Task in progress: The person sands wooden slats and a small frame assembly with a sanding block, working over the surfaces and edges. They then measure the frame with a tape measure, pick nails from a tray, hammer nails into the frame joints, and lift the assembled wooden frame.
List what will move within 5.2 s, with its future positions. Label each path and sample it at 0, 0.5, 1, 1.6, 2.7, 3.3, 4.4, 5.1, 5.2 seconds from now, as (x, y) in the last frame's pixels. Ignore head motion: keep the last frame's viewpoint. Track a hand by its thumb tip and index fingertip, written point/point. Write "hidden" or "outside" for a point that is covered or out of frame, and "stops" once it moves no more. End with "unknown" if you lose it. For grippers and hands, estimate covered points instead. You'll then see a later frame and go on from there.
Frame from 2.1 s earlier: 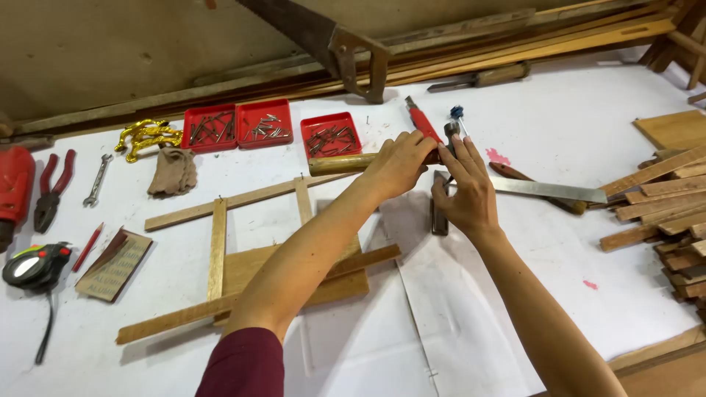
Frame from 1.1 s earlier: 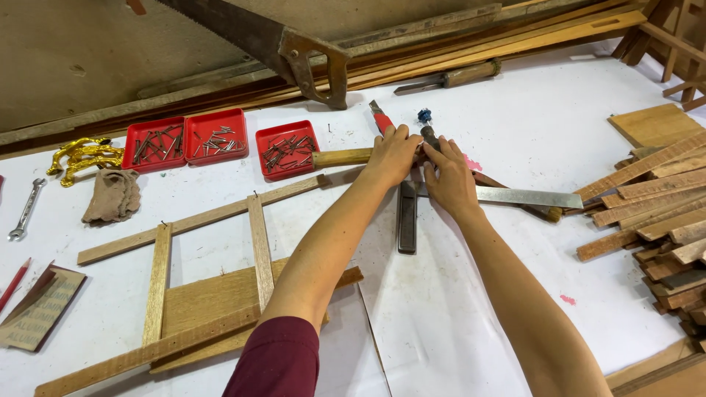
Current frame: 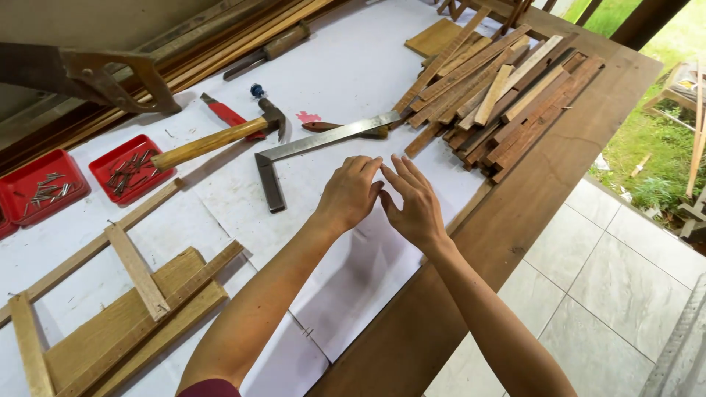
short light wooden slat: (493, 95) (493, 95) (504, 91) (507, 100) (258, 230) (148, 331) outside outside outside
left hand: (378, 184)/(379, 161) (472, 142)/(473, 127) (502, 117)/(497, 110) (476, 125)/(485, 115) (225, 273)/(238, 242) (113, 391)/(120, 354) outside outside outside
right hand: (383, 194)/(382, 164) (473, 155)/(479, 127) (517, 124)/(513, 101) (499, 127)/(499, 101) (256, 251)/(240, 239) (138, 358)/(103, 355) outside outside outside

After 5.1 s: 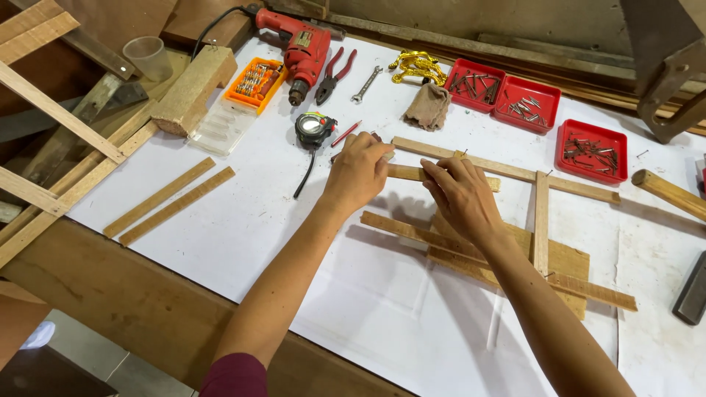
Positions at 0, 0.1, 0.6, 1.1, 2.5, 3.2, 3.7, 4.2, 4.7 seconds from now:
short light wooden slat: (437, 176) (429, 174) (417, 180) (425, 188) (311, 190) (303, 212) (313, 210) (329, 209) (344, 211)
folded sandpaper sanding block: (362, 150) (371, 150) (365, 156) (340, 150) (295, 180) (264, 200) (265, 197) (284, 196) (306, 194)
left hand: (384, 160)/(391, 150) (371, 157)/(377, 145) (360, 167)/(357, 157) (348, 172)/(327, 141) (304, 210)/(294, 183) (272, 227)/(260, 204) (275, 226)/(258, 200) (296, 227)/(283, 199) (314, 227)/(303, 198)
right hand: (425, 185)/(423, 163) (419, 181)/(420, 161) (413, 185)/(413, 173) (422, 194)/(423, 181) (310, 198)/(308, 181) (300, 220)/(298, 204) (312, 218)/(310, 203) (326, 217)/(327, 201) (342, 219)/(342, 203)

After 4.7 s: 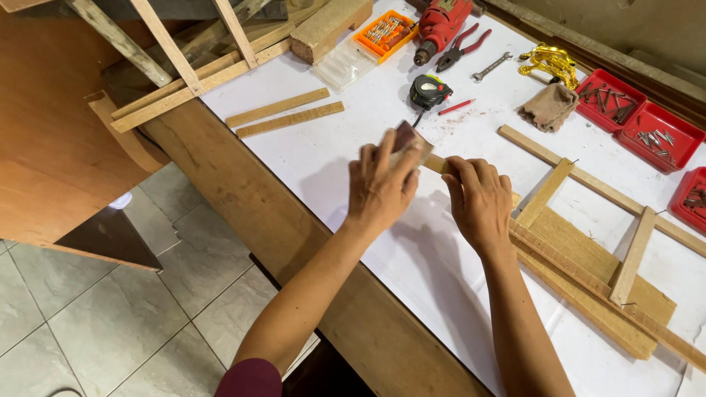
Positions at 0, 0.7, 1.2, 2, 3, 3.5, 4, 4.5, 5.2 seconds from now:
short light wooden slat: (450, 169) (491, 184) (506, 189) (518, 198) (590, 239) (635, 282) (681, 290) (682, 297) outside
folded sandpaper sanding block: (408, 147) (439, 147) (456, 156) (491, 179) (537, 199) (599, 273) (643, 277) (692, 309) outside
left hand: (414, 175)/(417, 144) (443, 177)/(451, 146) (459, 187)/(467, 155) (490, 210)/(501, 180) (542, 225)/(551, 192) (593, 278)/(613, 241) (621, 274)/(667, 249) (619, 283)/(634, 258) outside
right hand: (445, 176)/(451, 161) (482, 191)/(495, 175) (498, 198)/(514, 183) (511, 207)/(531, 194) (570, 246)/(622, 212) (610, 284)/(622, 262) (614, 301)/(649, 269) (668, 312)/(701, 289) outside

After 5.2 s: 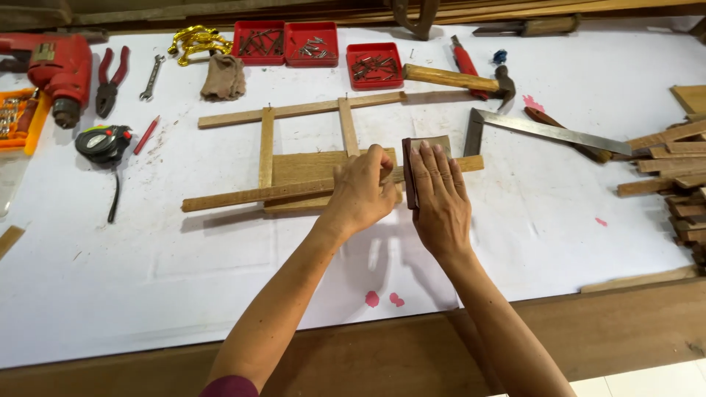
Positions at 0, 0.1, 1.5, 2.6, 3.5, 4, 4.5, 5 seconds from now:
short light wooden slat: (419, 171) (421, 172) (563, 184) (611, 202) (597, 201) (573, 194) (551, 192) (534, 188)
folded sandpaper sanding block: (426, 168) (459, 170) (580, 187) (641, 215) (639, 213) (606, 203) (565, 195) (578, 194)
left hand: (392, 187)/(387, 168) (388, 186)/(385, 169) (539, 190)/(539, 177) (583, 206)/(597, 190) (574, 206)/(583, 191) (552, 201)/(560, 185) (531, 199)/(537, 185) (509, 196)/(516, 180)
right hand: (419, 182)/(418, 148) (450, 183)/(452, 148) (565, 201)/(583, 165) (623, 225)/(643, 194) (621, 215)/(640, 190) (586, 205)/(605, 180) (549, 208)/(562, 177) (566, 203)/(577, 173)

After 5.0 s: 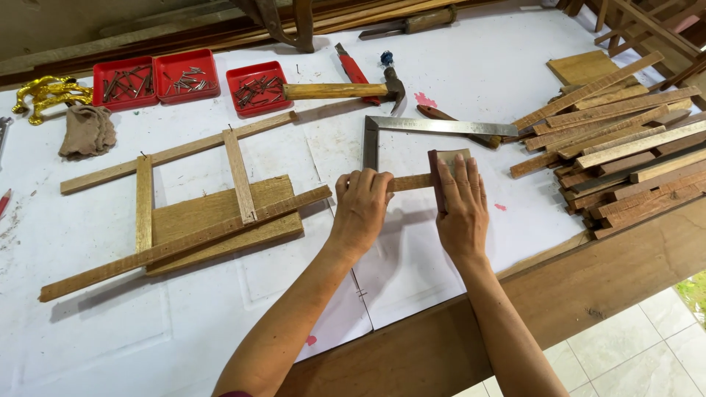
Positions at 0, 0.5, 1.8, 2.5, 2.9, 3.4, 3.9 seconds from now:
short light wooden slat: (410, 182) (400, 179) (294, 183) (241, 195) (225, 202) (211, 204) (184, 213)
folded sandpaper sanding block: (451, 179) (438, 175) (310, 175) (251, 190) (238, 194) (232, 196) (188, 211)
left hand: (391, 195)/(391, 178) (384, 194)/(383, 174) (275, 197)/(277, 181) (234, 213)/(224, 194) (218, 219)/(206, 201) (202, 222)/(188, 204) (178, 232)/(160, 215)
right hand: (445, 189)/(443, 160) (427, 183)/(427, 157) (302, 185)/(292, 158) (242, 200)/(231, 175) (229, 205)/(219, 180) (221, 206)/(209, 183) (181, 222)/(162, 198)

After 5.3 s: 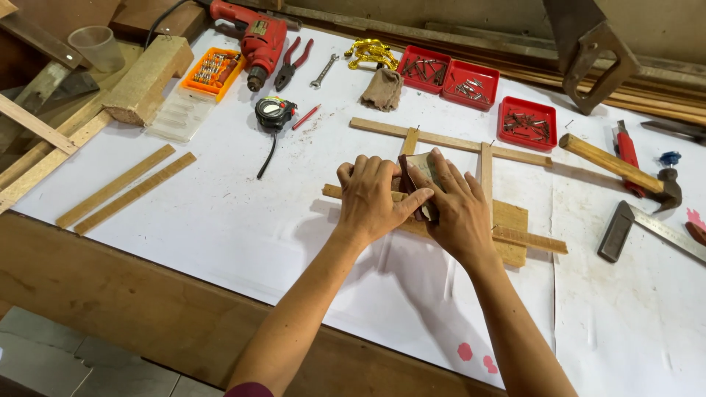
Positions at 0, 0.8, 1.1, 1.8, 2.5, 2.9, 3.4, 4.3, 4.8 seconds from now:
short light wooden slat: (406, 182) (393, 155) (397, 163) (347, 161) (303, 161) (279, 163) (260, 174) (232, 191) (201, 208)
folded sandpaper sanding block: (422, 180) (393, 156) (378, 156) (311, 149) (265, 152) (244, 154) (237, 168) (196, 195) (160, 211)
left hand: (425, 196)/(397, 182) (387, 169)/(393, 142) (391, 179)/(377, 152) (327, 173)/(314, 146) (282, 174)/(269, 153) (262, 176)/(247, 155) (246, 194)/(240, 173) (199, 218)/(200, 204) (168, 233)/(164, 219)
right hand: (420, 201)/(410, 164) (410, 170)/(419, 156) (407, 175)/(416, 162) (356, 172)/(364, 157) (309, 171)/(315, 153) (284, 172)/(287, 155) (261, 182)/(267, 166) (242, 198)/(244, 182) (210, 215)/(211, 198)

